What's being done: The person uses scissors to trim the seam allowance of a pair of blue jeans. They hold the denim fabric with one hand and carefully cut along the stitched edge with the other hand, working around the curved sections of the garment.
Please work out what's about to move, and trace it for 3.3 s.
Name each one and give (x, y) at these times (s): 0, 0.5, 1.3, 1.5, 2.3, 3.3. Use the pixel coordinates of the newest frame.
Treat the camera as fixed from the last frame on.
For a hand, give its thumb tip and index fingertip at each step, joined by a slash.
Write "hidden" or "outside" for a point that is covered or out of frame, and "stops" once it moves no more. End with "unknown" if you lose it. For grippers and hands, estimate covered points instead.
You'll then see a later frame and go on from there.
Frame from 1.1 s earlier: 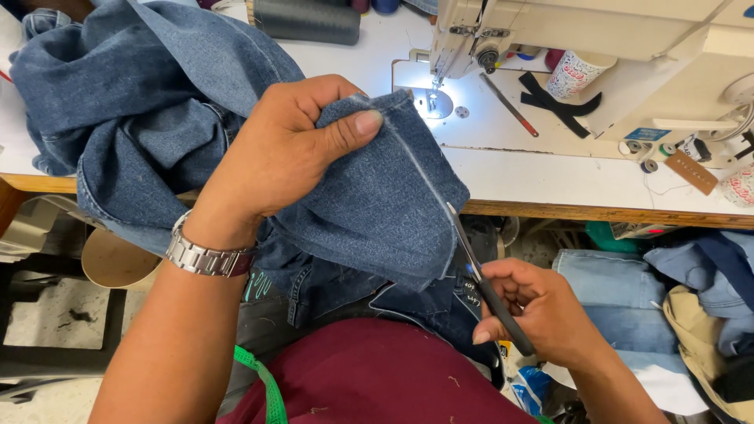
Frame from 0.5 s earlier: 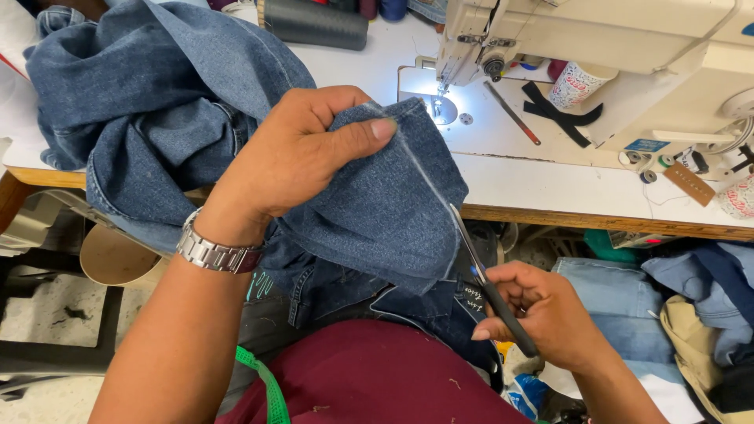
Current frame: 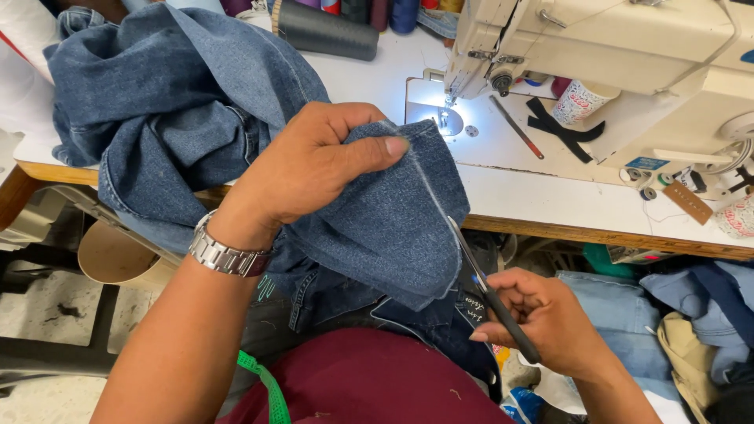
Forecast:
blue denim jeans: (259, 141) (253, 146) (252, 149) (249, 148) (248, 150) (243, 154)
black-handled scissors: (489, 293) (483, 280) (480, 282) (484, 284) (479, 284) (468, 267)
left hand: (404, 143)/(369, 170) (404, 147)/(373, 174) (411, 178)/(391, 183) (411, 166)/(381, 181) (412, 172)/(403, 185) (415, 183)/(398, 198)
right hand: (475, 337)/(477, 294) (474, 329)/(474, 285) (471, 332)/(468, 283) (475, 333)/(478, 292) (471, 333)/(477, 289) (450, 317)/(459, 275)

